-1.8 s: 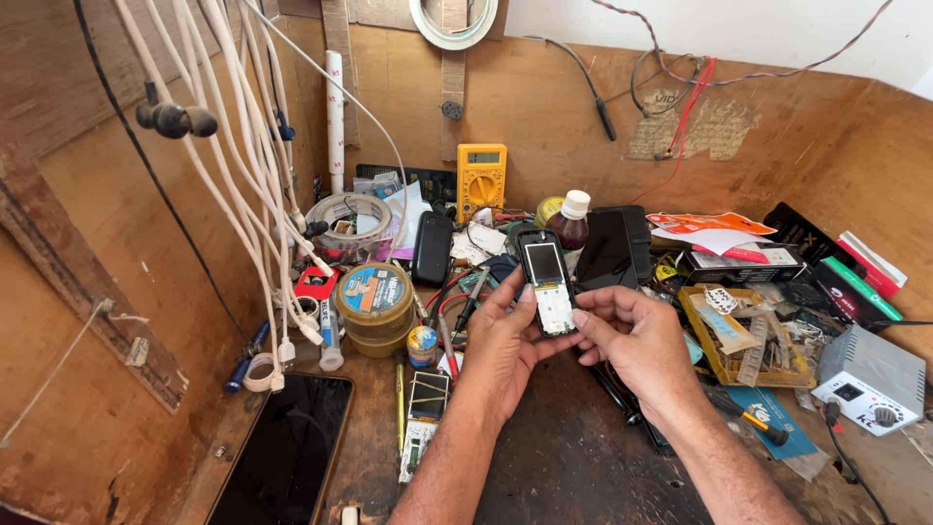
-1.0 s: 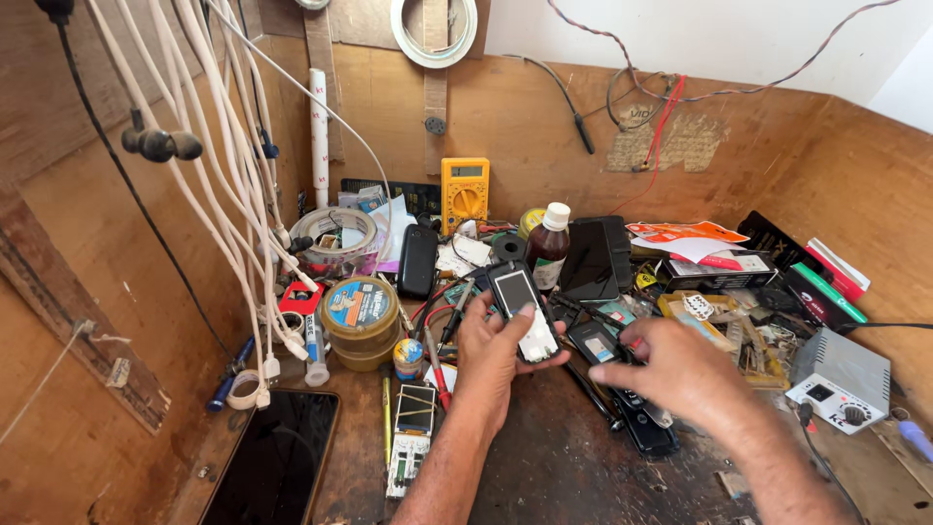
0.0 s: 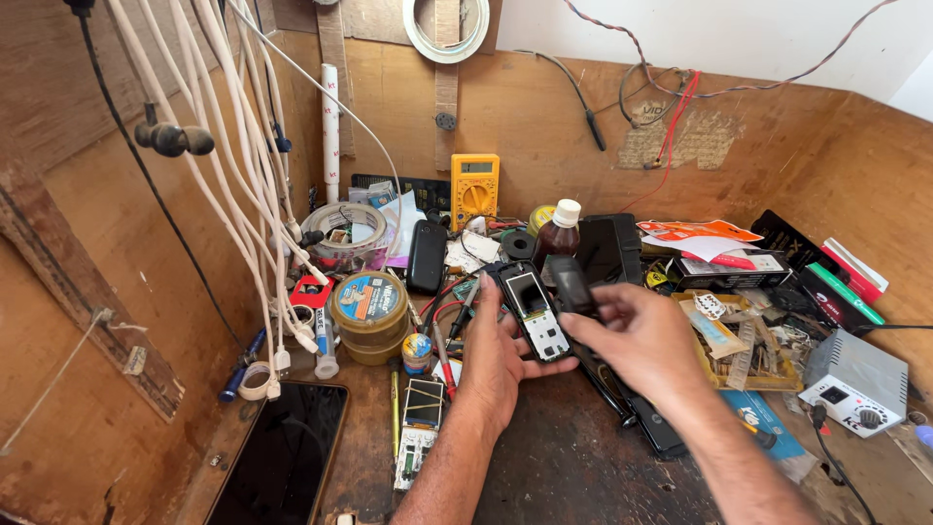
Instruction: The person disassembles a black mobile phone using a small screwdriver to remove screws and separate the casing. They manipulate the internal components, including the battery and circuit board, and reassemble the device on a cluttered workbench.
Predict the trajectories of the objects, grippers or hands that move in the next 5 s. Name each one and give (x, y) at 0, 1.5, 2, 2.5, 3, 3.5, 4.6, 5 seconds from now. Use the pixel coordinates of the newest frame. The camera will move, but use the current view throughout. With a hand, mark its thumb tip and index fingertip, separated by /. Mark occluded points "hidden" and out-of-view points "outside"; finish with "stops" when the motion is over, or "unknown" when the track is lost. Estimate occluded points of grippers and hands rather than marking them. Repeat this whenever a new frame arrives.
black mobile phone with exposed circuit board: (534, 312) (556, 309) (550, 325) (550, 323) (553, 320) (547, 324) (582, 295) (583, 304)
black phone rear housing: (570, 286) (559, 306) (552, 324) (552, 321) (553, 321) (547, 327) (584, 298) (583, 307)
left hand: (482, 279)/(533, 285) (527, 288)/(514, 260) (522, 292)/(525, 280) (522, 290)/(522, 282) (529, 304)/(530, 289) (536, 313)/(537, 297) (549, 324)/(551, 291) (560, 316)/(555, 288)
right hand: (567, 325)/(587, 305) (570, 311)/(559, 304) (606, 297)/(572, 315) (579, 339)/(567, 312) (567, 334)/(570, 315) (556, 332)/(562, 315) (575, 320)/(595, 270) (592, 320)/(598, 299)

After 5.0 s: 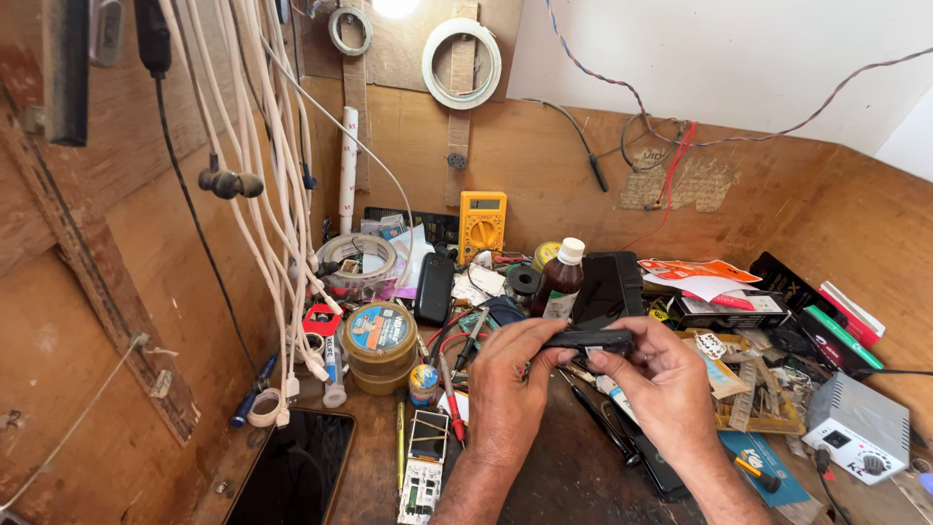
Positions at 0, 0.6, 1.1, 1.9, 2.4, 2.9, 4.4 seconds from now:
black mobile phone with exposed circuit board: (586, 340) (581, 354) (585, 359) (582, 364) (593, 359) (583, 368) (588, 365)
black phone rear housing: (586, 343) (581, 356) (585, 362) (582, 365) (593, 362) (583, 369) (588, 368)
left hand: (563, 351)/(559, 323) (559, 364)/(560, 337) (545, 361)/(563, 346) (545, 361)/(564, 344) (551, 362)/(571, 343) (546, 369)/(570, 353) (563, 359)/(575, 347)
right hand: (594, 356)/(600, 335) (590, 371)/(589, 346) (590, 375)/(595, 352) (578, 375)/(586, 350) (603, 377)/(610, 352) (581, 379)/(590, 359) (585, 378)/(594, 355)

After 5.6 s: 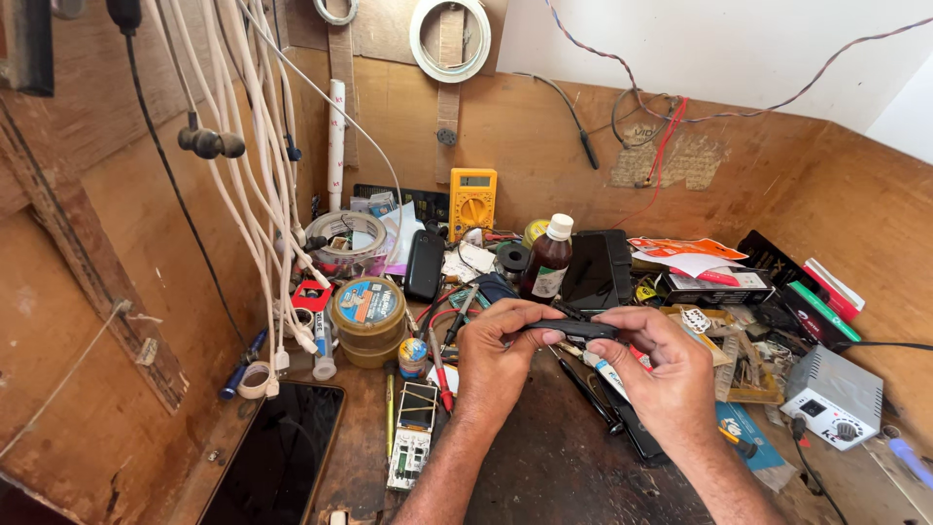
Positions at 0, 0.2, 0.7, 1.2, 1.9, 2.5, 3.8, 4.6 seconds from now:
black mobile phone with exposed circuit board: (570, 330) (569, 329) (571, 335) (572, 332) (562, 335) (561, 327) (507, 314) (498, 323)
black phone rear housing: (570, 332) (569, 332) (571, 337) (573, 335) (562, 338) (561, 327) (507, 314) (498, 323)
small black screwdriver: (589, 391) (589, 391) (589, 391) (589, 391) (589, 391) (589, 391) (571, 368) (565, 370)
left hand: (553, 337)/(556, 316) (550, 337)/(553, 316) (549, 337)/(553, 321) (545, 330)/(549, 319) (543, 327)/(547, 315) (529, 308)/(535, 296) (515, 303)/(511, 283) (482, 294)/(505, 294)
right hand: (598, 345)/(606, 325) (594, 344)/(599, 331) (564, 344)/(574, 329) (580, 344)/(588, 329) (561, 339)/(570, 322) (591, 324)/(594, 299) (572, 380)/(600, 382) (574, 388)/(592, 386)

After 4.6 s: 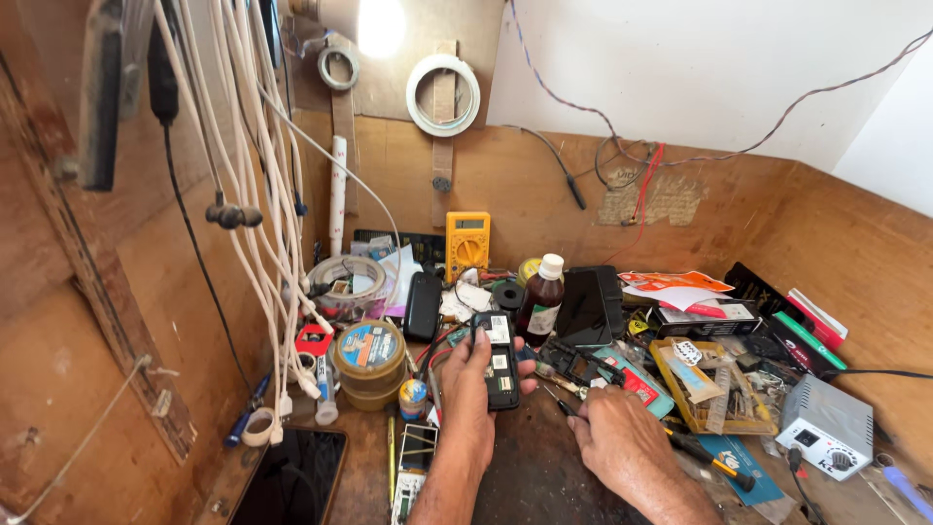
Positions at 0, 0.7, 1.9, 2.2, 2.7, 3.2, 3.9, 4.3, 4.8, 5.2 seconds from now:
black mobile phone with exposed circuit board: (496, 360) (507, 368) (515, 371) (514, 370) (515, 369) (546, 396) (554, 413) (553, 410) (553, 419) (552, 419)
black phone rear housing: (496, 360) (507, 368) (515, 371) (514, 370) (515, 369) (547, 396) (555, 413) (554, 410) (554, 419) (553, 419)
small black screwdriver: (564, 405) (614, 376) (580, 380) (571, 376) (561, 375) (596, 326) (580, 345) (603, 332) (610, 333) (602, 351)
left hand: (479, 332)/(502, 331) (480, 344)/(510, 331) (492, 351)/(504, 321) (493, 349)/(507, 321) (491, 345)/(514, 327) (553, 362)/(560, 345) (566, 379)/(569, 349) (564, 376)/(570, 362) (561, 385)/(564, 362) (562, 386)/(563, 363)
right hand: (574, 423)/(592, 422) (614, 381)/(609, 374) (574, 394)/(582, 383) (558, 389)/(577, 374) (565, 392)/(579, 389) (574, 333)/(572, 337) (562, 352)/(568, 351) (587, 337)/(578, 330) (612, 326)/(616, 316) (605, 347)/(616, 326)

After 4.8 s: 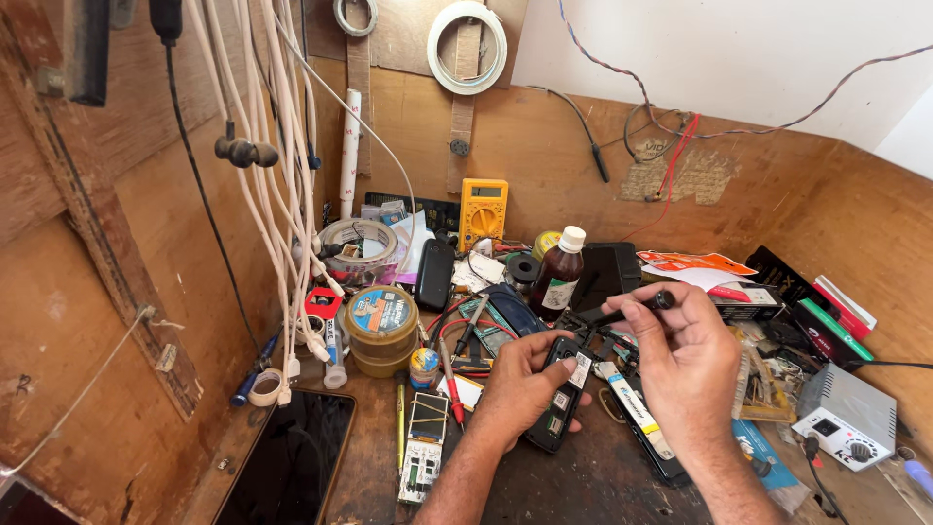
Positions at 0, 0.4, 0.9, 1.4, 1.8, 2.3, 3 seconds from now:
small black screwdriver: (630, 311) (620, 328) (618, 329) (618, 325) (615, 326) (604, 316) (596, 322)
right hand: (631, 304)/(635, 294) (622, 325)/(635, 305) (616, 325)/(632, 309) (595, 324)/(613, 318) (604, 332)/(603, 319) (585, 317)/(605, 306) (586, 329)/(611, 309)

